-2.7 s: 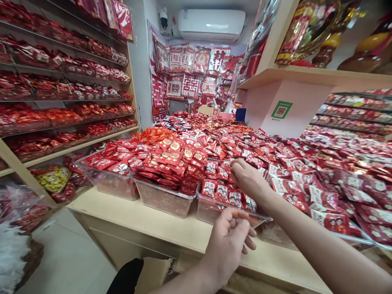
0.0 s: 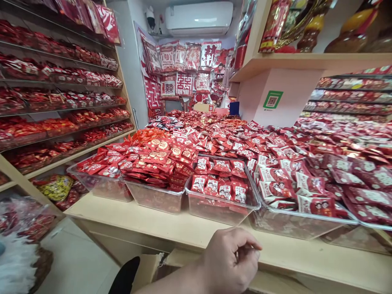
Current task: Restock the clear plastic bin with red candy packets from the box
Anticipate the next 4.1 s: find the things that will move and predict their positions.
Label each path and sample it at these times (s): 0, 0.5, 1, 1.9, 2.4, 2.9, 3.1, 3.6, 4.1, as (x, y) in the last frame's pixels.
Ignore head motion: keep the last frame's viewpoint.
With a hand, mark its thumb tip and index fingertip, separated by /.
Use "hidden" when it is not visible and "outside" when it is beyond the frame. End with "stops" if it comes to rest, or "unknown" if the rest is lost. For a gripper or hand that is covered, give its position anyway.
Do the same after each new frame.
red candy packet: hidden hidden (257, 278) (247, 224) (236, 219) (232, 228) (231, 228) (239, 217) (218, 167)
left hand: (259, 257)/(267, 257) (258, 257)/(266, 257) (233, 211)/(244, 214) (252, 224)/(248, 213) (240, 212)/(235, 199) (240, 216)/(234, 203) (235, 210)/(230, 199) (223, 206)/(223, 194) (206, 171)/(216, 167)

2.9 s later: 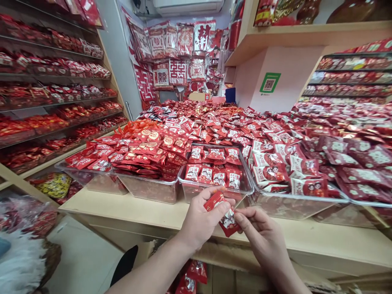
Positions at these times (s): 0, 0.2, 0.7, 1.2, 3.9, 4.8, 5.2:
red candy packet: (223, 214) (222, 214) (229, 203) (209, 155) hidden hidden hidden
left hand: (230, 202)/(225, 190) (226, 196)/(222, 187) (212, 193)/(213, 182) (197, 160)/(207, 155) (224, 193)/(232, 189) (219, 165)/(218, 163) (217, 164)/(216, 157)
right hand: (236, 217)/(235, 219) (238, 223)/(236, 216) (244, 217)/(238, 210) (216, 164)/(210, 162) (242, 204)/(238, 207) (227, 162)/(225, 160) (223, 162)/(223, 165)

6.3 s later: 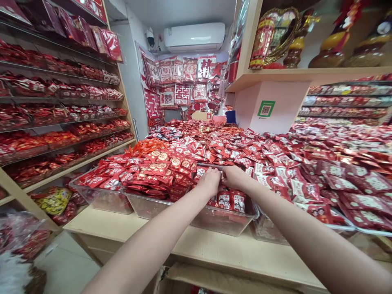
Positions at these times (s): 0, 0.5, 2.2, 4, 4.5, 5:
left hand: (224, 184)/(222, 176) (223, 182)/(219, 175) (225, 188)/(228, 180) (228, 180)/(230, 173) unknown
right hand: (226, 179)/(224, 178) (230, 177)/(227, 180) (238, 188)/(231, 178) unknown

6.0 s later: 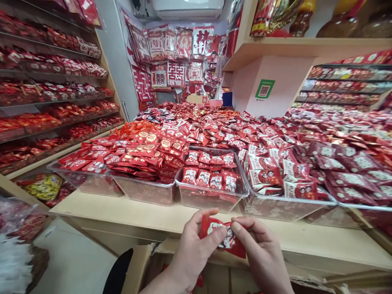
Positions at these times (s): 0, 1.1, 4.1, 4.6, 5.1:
red candy packet: (223, 236) (201, 215) (218, 177) stops
red candy packet: hidden hidden hidden outside (232, 216)
left hand: (225, 224)/(217, 212) (194, 201)/(187, 190) unknown
right hand: (235, 226)/(234, 225) (237, 184)/(233, 184) unknown

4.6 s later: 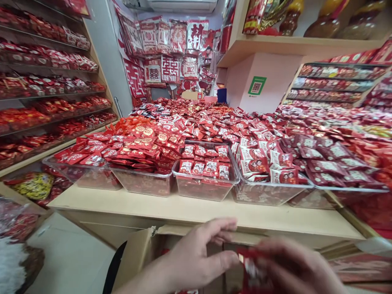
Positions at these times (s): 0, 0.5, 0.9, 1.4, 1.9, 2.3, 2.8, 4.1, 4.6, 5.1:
red candy packet: (256, 270) (221, 195) (225, 200) (222, 203) (215, 203) (214, 200) (221, 167) (227, 165) stops
left hand: (236, 260)/(238, 220) (224, 191)/(227, 186) (225, 199)/(227, 191) (225, 202)/(216, 186) (213, 187)/(215, 193) (219, 195)/(211, 190) (214, 158)/(219, 149) (232, 192)/(248, 183) (225, 245)/(247, 241) (225, 213)/(232, 213)
right hand: (254, 255)/(250, 253) (224, 197)/(225, 191) (232, 198)/(232, 204) (232, 200)/(234, 205) (229, 206)/(226, 214) (228, 217)/(227, 202) (230, 169)/(225, 168) unknown

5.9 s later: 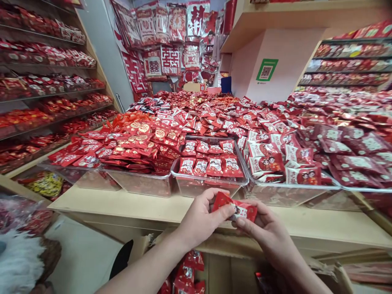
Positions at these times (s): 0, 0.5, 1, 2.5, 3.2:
red candy packet: (235, 211) (237, 203) (233, 234) (199, 166) (198, 169)
left hand: (234, 208)/(232, 198) (236, 207)/(224, 187) (244, 231)/(238, 209) (202, 206)/(207, 204) (211, 213)/(217, 213)
right hand: (240, 220)/(239, 206) (248, 211)/(245, 219) (249, 235)/(245, 244) (206, 166)/(204, 170) (202, 169)/(203, 169)

